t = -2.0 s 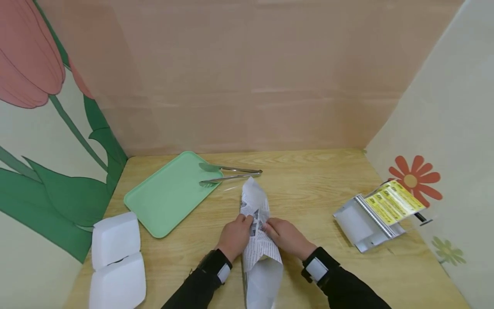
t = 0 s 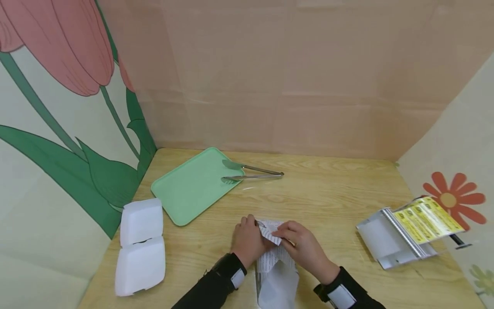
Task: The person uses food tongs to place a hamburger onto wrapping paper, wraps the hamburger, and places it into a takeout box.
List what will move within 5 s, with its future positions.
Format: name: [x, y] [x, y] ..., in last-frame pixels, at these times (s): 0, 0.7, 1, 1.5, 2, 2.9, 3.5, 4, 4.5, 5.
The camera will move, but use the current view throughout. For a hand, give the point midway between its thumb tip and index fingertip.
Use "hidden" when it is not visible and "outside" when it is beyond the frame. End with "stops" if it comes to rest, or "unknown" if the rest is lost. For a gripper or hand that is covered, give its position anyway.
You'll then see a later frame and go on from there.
hamburger in newsprint wrapping paper: [276, 252] [266, 244] [259, 240] [260, 236] [259, 237] [259, 237] [263, 238] stops
left hand: [278, 235] [266, 224] [263, 219] [267, 217] [263, 221] [261, 217] [266, 217] [266, 218] [273, 221] [278, 227]
right hand: [289, 236] [279, 242] [275, 238] [276, 233] [273, 242] [277, 236] [283, 226] [282, 224] [281, 225] [283, 228]

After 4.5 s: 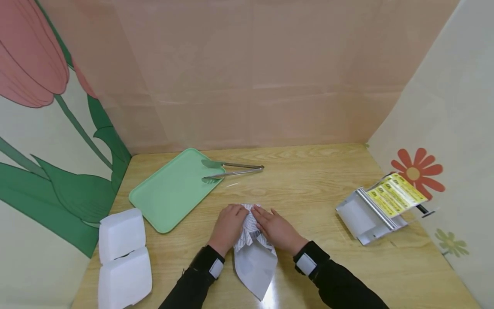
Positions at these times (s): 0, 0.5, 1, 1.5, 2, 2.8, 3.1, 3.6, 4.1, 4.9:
hamburger in newsprint wrapping paper: [252, 234] [251, 235] [252, 234] [253, 232] [251, 232] [249, 227] [249, 227] [250, 226] [248, 225] [245, 226]
left hand: [258, 216] [263, 221] [266, 218] [266, 217] [266, 219] [262, 221] [260, 218] [256, 219] [252, 228] [251, 246]
right hand: [266, 219] [268, 221] [272, 281] [270, 277] [269, 264] [262, 226] [262, 220] [265, 213] stops

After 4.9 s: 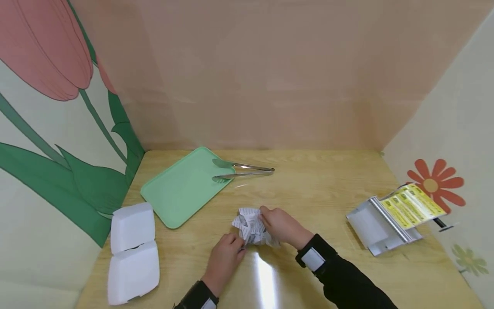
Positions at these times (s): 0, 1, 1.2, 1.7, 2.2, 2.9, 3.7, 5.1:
left hand: [258, 248] [260, 240] [267, 234] [264, 231] [262, 232] [262, 232] [261, 232] [264, 215]
right hand: [273, 219] [272, 217] [273, 217] [277, 216] [285, 244] [282, 245] [284, 241] [270, 218]

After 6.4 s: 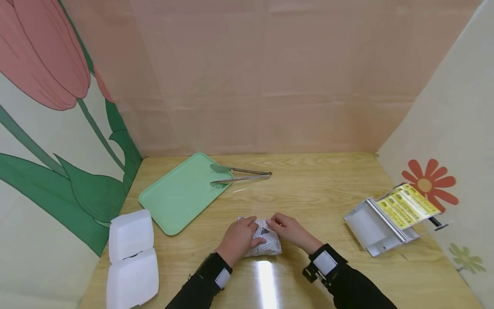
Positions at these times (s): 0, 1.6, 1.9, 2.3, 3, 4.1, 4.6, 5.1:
hamburger in newsprint wrapping paper: [262, 238] [260, 236] [250, 237] [248, 236] [249, 235] [260, 235] stops
left hand: [273, 234] [270, 241] [258, 239] [245, 249] [246, 238] [273, 242] stops
right hand: [280, 226] [281, 236] [271, 243] [268, 241] [268, 242] [283, 237] [362, 215] [389, 239]

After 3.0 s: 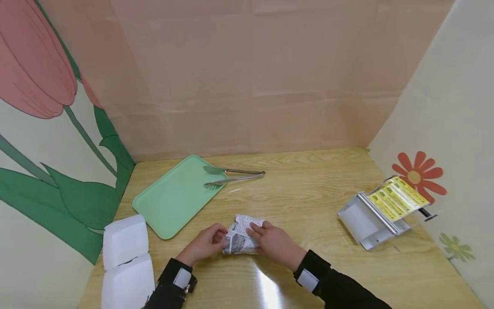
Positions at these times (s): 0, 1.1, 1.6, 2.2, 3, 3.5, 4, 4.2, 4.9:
hamburger in newsprint wrapping paper: [244, 235] [255, 234] stops
left hand: [242, 238] [268, 240] stops
right hand: [263, 241] [277, 235] [354, 210] [381, 232] [376, 227] [375, 214] [373, 215] [373, 215] [368, 218]

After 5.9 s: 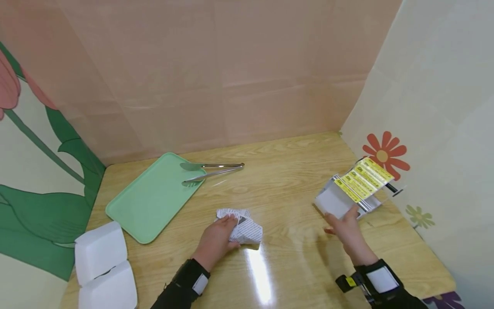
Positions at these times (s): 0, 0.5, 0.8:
right hand: [354, 207] [351, 195] unknown

